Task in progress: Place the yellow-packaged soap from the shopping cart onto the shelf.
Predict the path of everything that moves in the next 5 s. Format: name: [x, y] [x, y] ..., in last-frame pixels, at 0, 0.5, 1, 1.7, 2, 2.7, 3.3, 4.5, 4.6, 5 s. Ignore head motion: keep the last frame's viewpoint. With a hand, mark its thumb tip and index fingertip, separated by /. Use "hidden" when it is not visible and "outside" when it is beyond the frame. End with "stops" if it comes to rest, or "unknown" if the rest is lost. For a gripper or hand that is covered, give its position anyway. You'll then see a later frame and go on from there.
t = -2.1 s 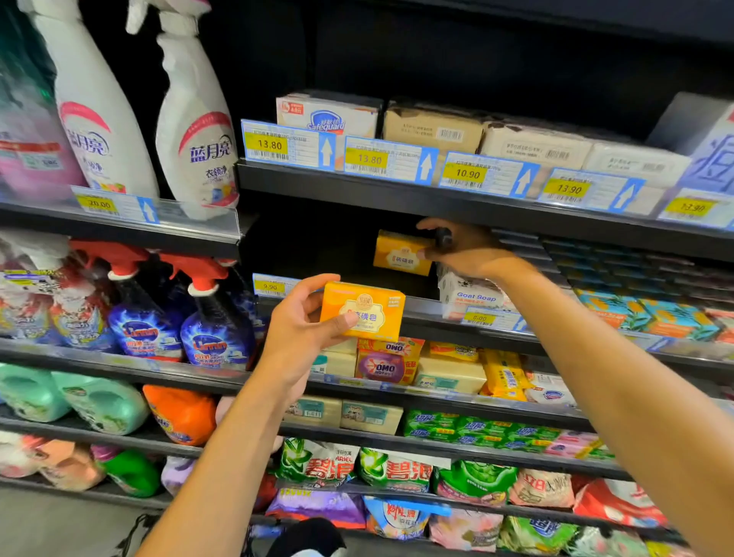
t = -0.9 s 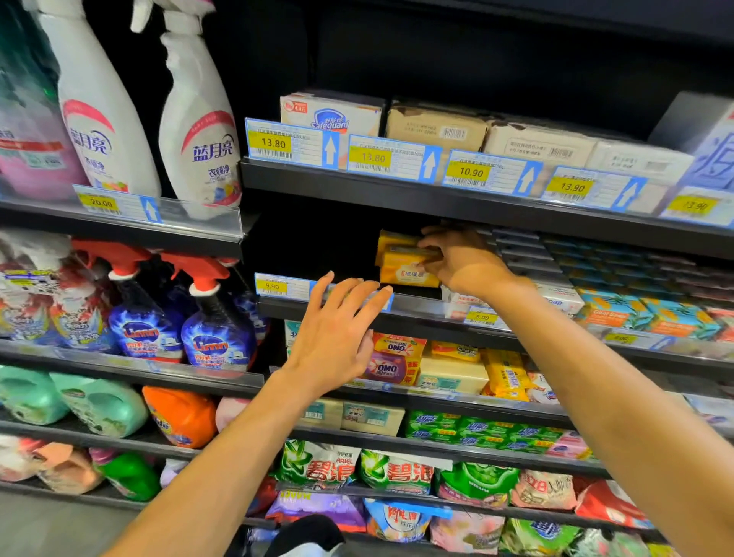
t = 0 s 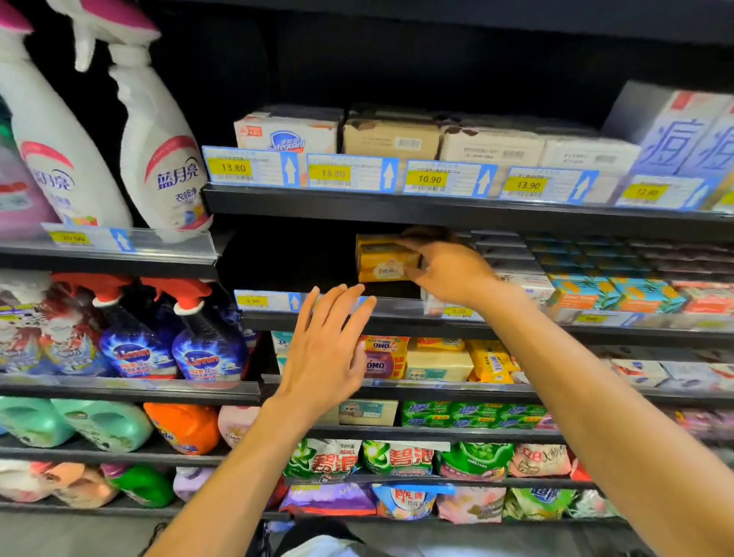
yellow soap bar: hidden outside outside outside outside outside outside outside outside [694, 441]
yellow soap bar: hidden outside outside outside outside outside outside outside outside [584, 506]
left hand: [361, 341]/[368, 299] [618, 460]/[617, 415] outside outside outside outside outside outside outside/[733, 541] [611, 525]/[525, 470]
right hand: [401, 267]/[396, 240] outside outside outside outside outside outside outside outside [716, 448]/[696, 419]

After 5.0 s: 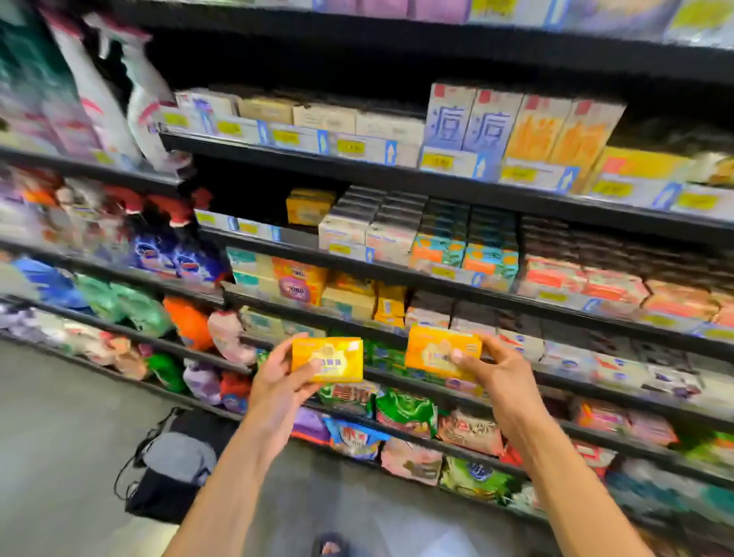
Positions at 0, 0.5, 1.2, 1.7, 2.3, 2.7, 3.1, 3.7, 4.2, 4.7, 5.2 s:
yellow soap bar: [443, 353] [333, 229] [305, 219] [304, 216] [303, 211] [303, 207] stops
yellow soap bar: [327, 359] [264, 275] [248, 246] [250, 241] [263, 208] [294, 216] stops
left hand: [330, 368]/[312, 340] [255, 278]/[253, 265] [239, 247]/[237, 232] [239, 240]/[240, 226] [243, 217]/[239, 191] [253, 248]/[264, 222] [252, 250]/[266, 224] [265, 259]/[280, 235] [440, 393]/[470, 373] [659, 519]/[696, 506] outside
right hand: [449, 356]/[456, 341] [339, 235]/[349, 220] [314, 216]/[316, 203] [309, 213]/[316, 195] [266, 215]/[271, 195] [290, 216]/[301, 198] [292, 216]/[306, 201] [317, 237]/[326, 218] [514, 457]/[560, 451] outside outside

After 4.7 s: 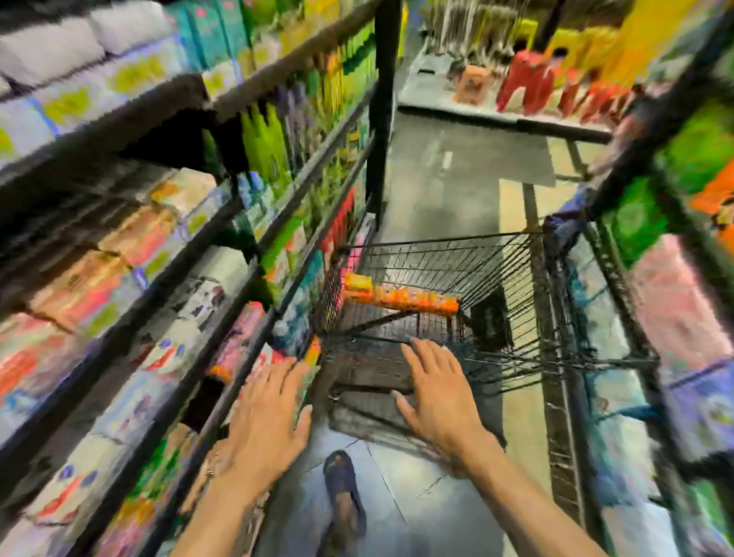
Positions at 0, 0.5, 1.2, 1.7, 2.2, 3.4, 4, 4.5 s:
yellow soap bar: [358, 283] [358, 283] [358, 283] [358, 283] [379, 272] [246, 465] outside hidden
left hand: [307, 412]/[302, 369] [338, 290]/[335, 265] [348, 247]/[338, 241] [353, 253]/[349, 247] [352, 249]/[346, 241] outside unknown
right hand: [394, 397]/[407, 355] [398, 297]/[412, 278] [374, 273]/[375, 266] [365, 289]/[367, 278] [385, 282]/[386, 268] [254, 459]/[249, 437] outside unknown

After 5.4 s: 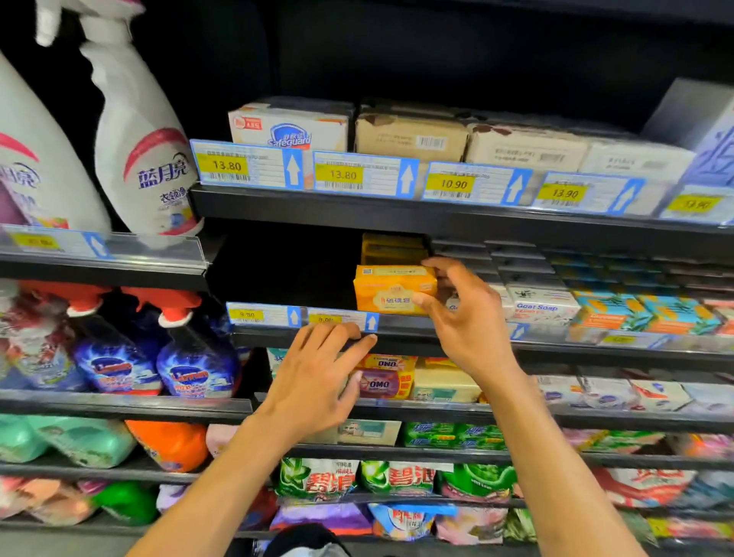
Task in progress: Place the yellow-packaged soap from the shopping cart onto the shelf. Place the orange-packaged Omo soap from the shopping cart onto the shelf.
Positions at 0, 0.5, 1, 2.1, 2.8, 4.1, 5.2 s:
left hand: [358, 373]/[367, 336] [358, 373]/[365, 337] [355, 375]/[365, 339] outside outside outside outside
right hand: [416, 296]/[424, 263] [417, 312]/[424, 281] [420, 313]/[427, 291] outside outside outside outside

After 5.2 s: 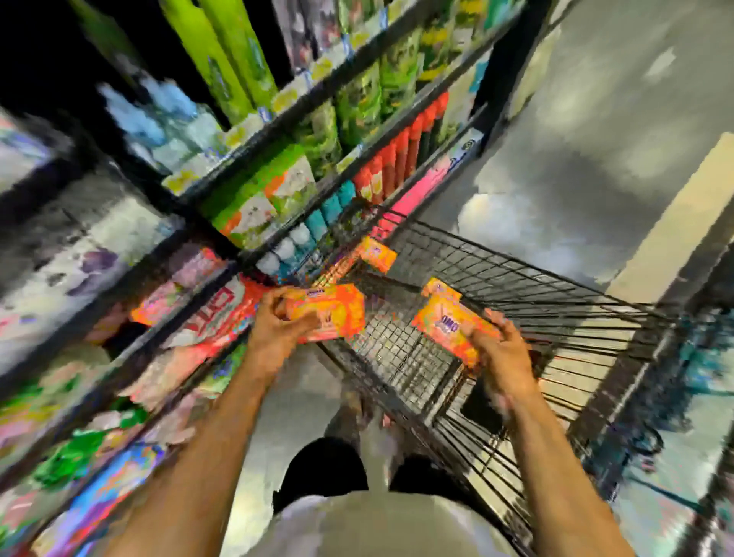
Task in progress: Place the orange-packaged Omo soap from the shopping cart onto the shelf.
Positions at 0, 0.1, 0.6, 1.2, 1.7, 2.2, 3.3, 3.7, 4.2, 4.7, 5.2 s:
orange Omo soap bar: [323, 314] [286, 343] outside outside outside outside outside outside hidden outside outside
orange Omo soap bar: [454, 327] [431, 333] [134, 501] outside outside hidden outside outside outside stops
left hand: [321, 322]/[297, 293] [283, 348]/[262, 329] outside outside unknown
right hand: [462, 337]/[475, 316] [438, 344]/[444, 322] [110, 530]/[154, 465] outside unknown

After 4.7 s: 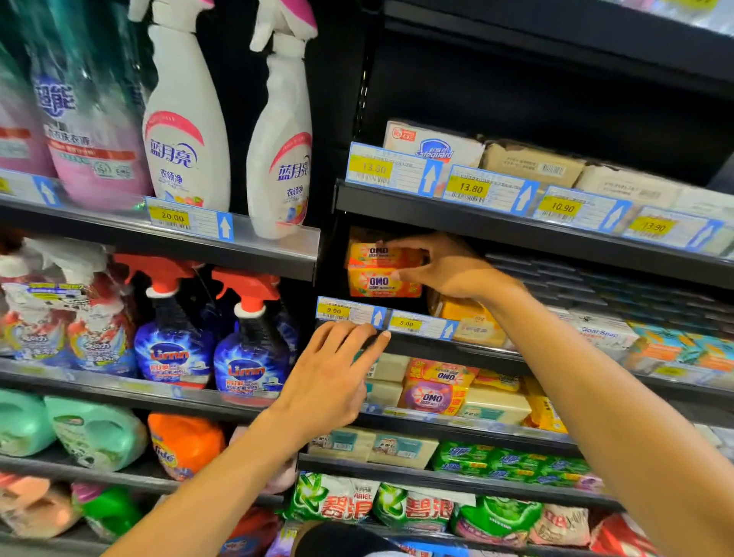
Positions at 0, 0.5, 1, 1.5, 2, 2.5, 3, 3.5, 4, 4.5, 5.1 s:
left hand: [360, 378]/[379, 333] [362, 372]/[379, 335] [360, 385]/[379, 340] [484, 470]/[488, 418] outside outside outside outside outside outside outside
right hand: [392, 273]/[384, 244] [389, 273]/[385, 252] [392, 266]/[388, 236] [604, 481]/[624, 433] outside outside outside outside outside outside outside

